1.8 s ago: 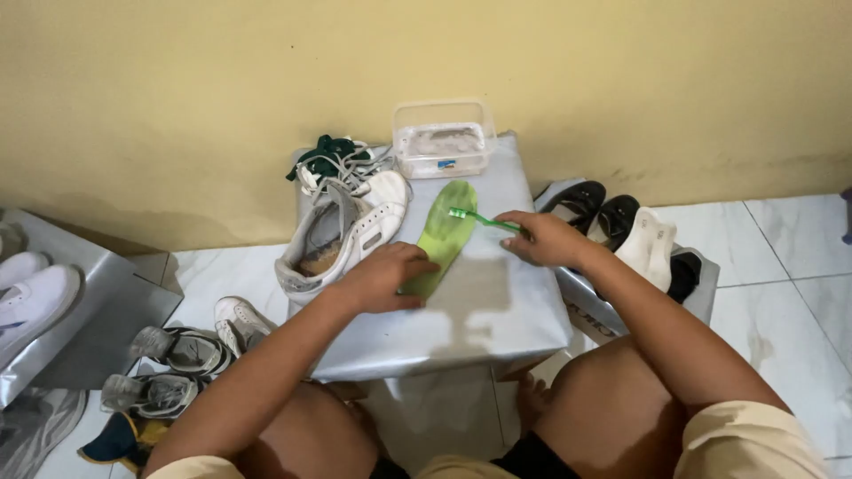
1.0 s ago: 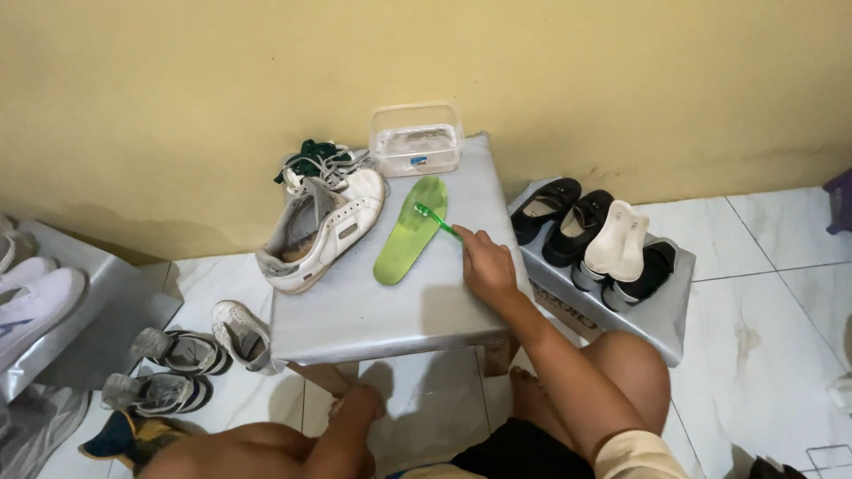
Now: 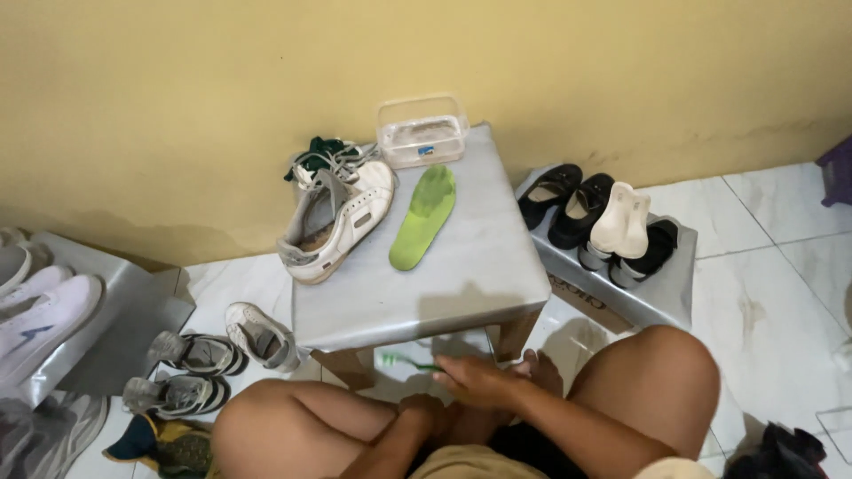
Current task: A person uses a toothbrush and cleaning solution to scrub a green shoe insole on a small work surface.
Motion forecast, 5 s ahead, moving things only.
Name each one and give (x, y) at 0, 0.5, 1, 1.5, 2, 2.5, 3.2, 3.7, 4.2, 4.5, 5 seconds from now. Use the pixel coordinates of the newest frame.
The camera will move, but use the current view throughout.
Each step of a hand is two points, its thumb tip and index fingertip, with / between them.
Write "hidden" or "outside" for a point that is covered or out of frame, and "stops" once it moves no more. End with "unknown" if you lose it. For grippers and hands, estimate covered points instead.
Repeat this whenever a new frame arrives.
green toothbrush: (423, 366) (458, 380) (464, 179) (435, 143) (456, 138) (475, 140) (477, 143) (487, 147) (480, 147) (483, 149) (475, 166)
left hand: (456, 407)/(432, 412) (462, 421)/(455, 419) (435, 309)/(446, 308) (425, 289)/(421, 267) (417, 286)/(420, 271) (408, 282)/(419, 270) stops
right hand: (441, 378)/(443, 377) (478, 392)/(504, 345) (489, 196)/(485, 182) (444, 144)/(448, 145) (476, 138)/(472, 134) (496, 141)/(491, 138) (497, 145)/(492, 142) (509, 155)/(501, 149) (504, 149)/(495, 146) (506, 154)/(498, 149) (499, 172)/(493, 165)

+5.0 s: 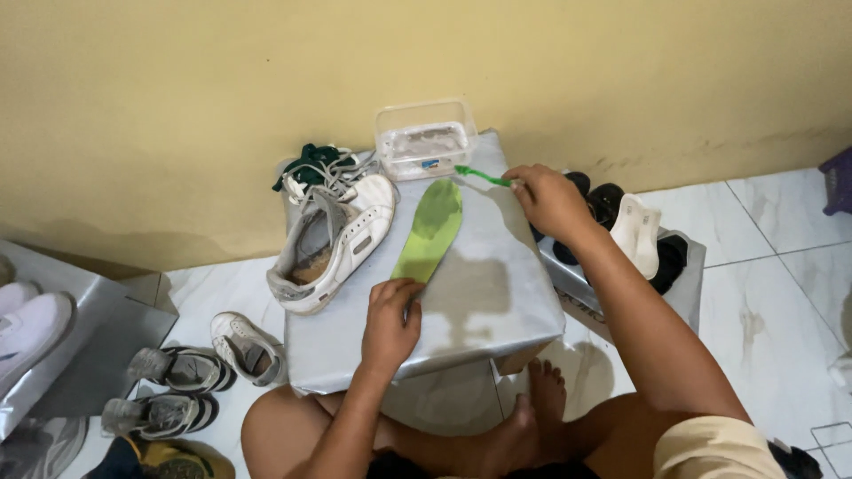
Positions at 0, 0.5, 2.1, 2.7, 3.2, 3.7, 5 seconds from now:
green toothbrush: (491, 178) (464, 214) (469, 213) (473, 228) (474, 235) (473, 226) (482, 205)
right hand: (518, 187)/(509, 177) (490, 224)/(476, 217) (493, 229)/(476, 214) (500, 232)/(487, 228) (502, 235)/(490, 230) (498, 234)/(485, 227) (503, 216)/(489, 209)

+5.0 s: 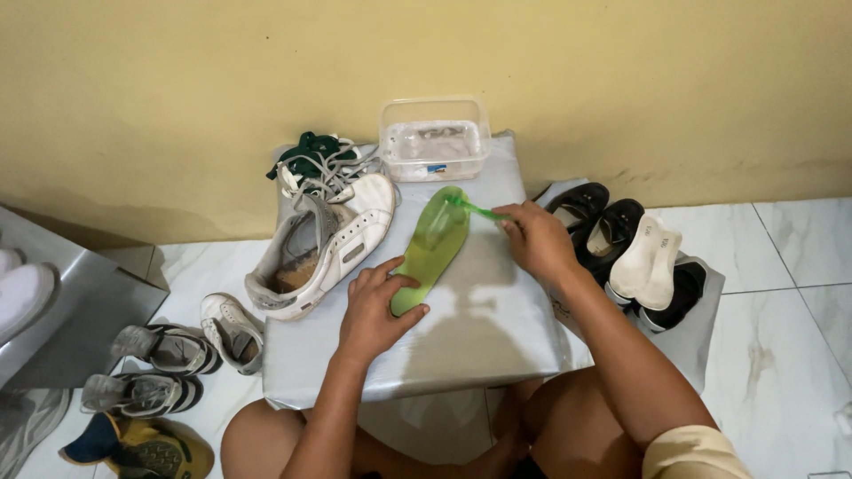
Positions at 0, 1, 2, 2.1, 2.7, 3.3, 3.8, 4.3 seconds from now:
green toothbrush: (485, 213) (463, 227) (452, 156) (448, 146) (462, 139) (520, 169) stops
right hand: (507, 228)/(492, 218) (489, 240)/(473, 229) (474, 164)/(468, 155) (460, 148)/(461, 144) (487, 139)/(482, 135) (547, 182)/(537, 171) (548, 178)/(536, 168) (552, 177)/(540, 166)

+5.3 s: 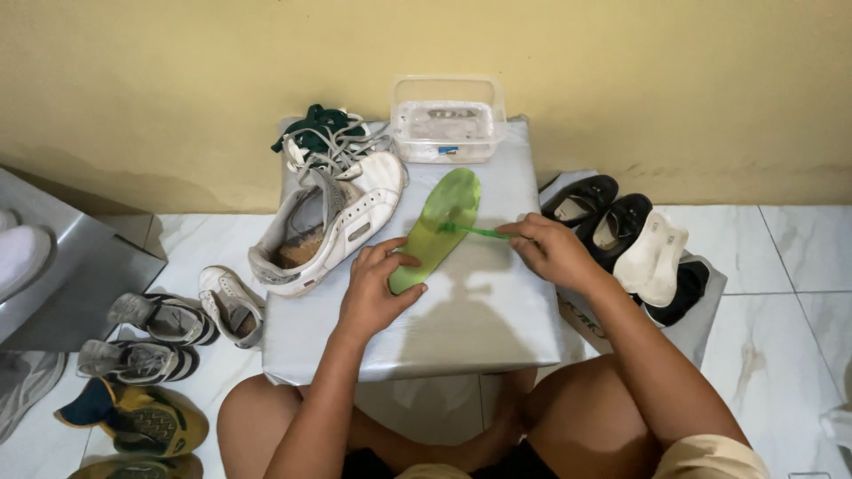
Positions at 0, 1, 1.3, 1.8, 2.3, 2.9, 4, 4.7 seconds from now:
green toothbrush: (481, 232) (496, 221) (494, 218) (499, 219) (494, 228) (505, 212) (510, 216) (509, 208)
right hand: (518, 236)/(503, 230) (528, 238)/(509, 226) (526, 238)/(509, 226) (531, 235)/(514, 224) (527, 234)/(512, 225) (535, 224)/(521, 215) (543, 221)/(528, 213) (540, 215)/(526, 206)

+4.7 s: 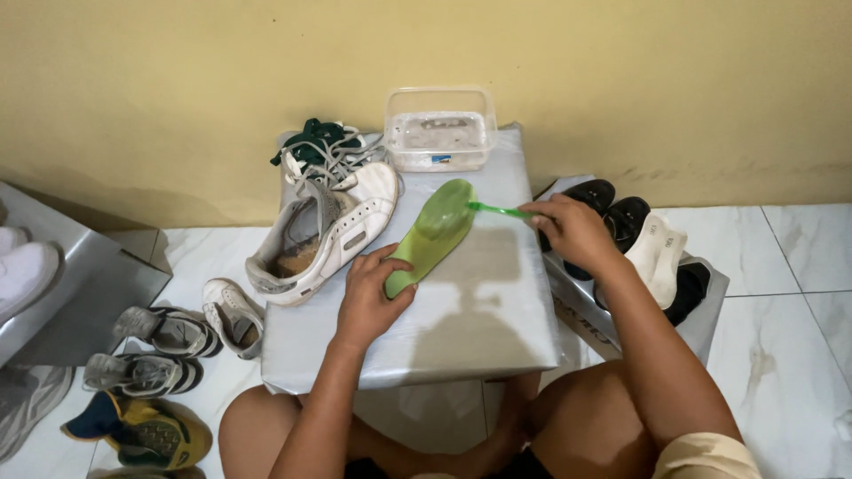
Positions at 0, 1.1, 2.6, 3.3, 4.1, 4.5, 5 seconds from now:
green toothbrush: (506, 212) (504, 223) (503, 222) (493, 235) (493, 239) (504, 221) (495, 237)
right hand: (537, 218)/(523, 210) (536, 234)/(522, 226) (530, 235)/(513, 226) (524, 239)/(505, 230) (524, 245)/(509, 234) (531, 233)/(516, 222) (520, 242)/(504, 232)

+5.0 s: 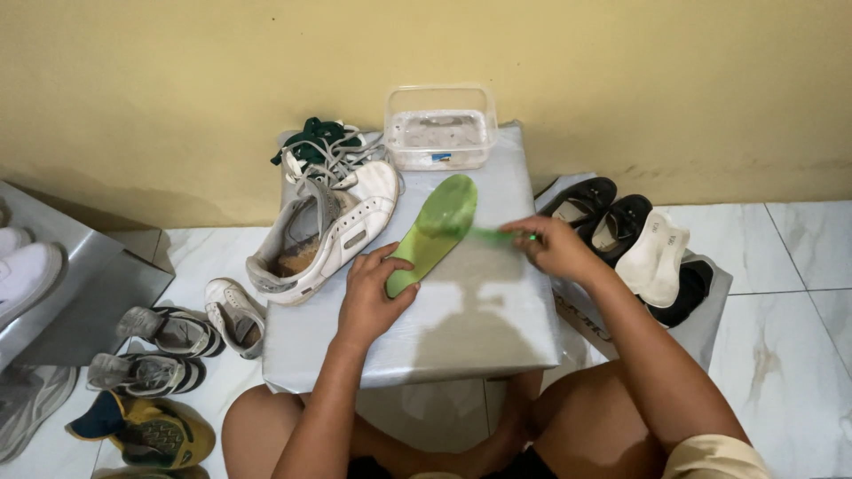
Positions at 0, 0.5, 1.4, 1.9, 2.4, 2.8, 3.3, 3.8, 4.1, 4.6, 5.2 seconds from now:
green toothbrush: (495, 236) (496, 216) (485, 234) (480, 209) (470, 215) (484, 208) (495, 212) (511, 179) (464, 133) (457, 133) (499, 148)
right hand: (520, 241)/(504, 231) (522, 231)/(502, 219) (508, 240)/(491, 229) (503, 227)/(487, 215) (492, 224)/(478, 214) (502, 218)/(487, 207) (518, 219)/(502, 210) (538, 196)/(529, 182) (487, 137)/(479, 130) (475, 133)/(472, 132) (526, 149)/(520, 144)

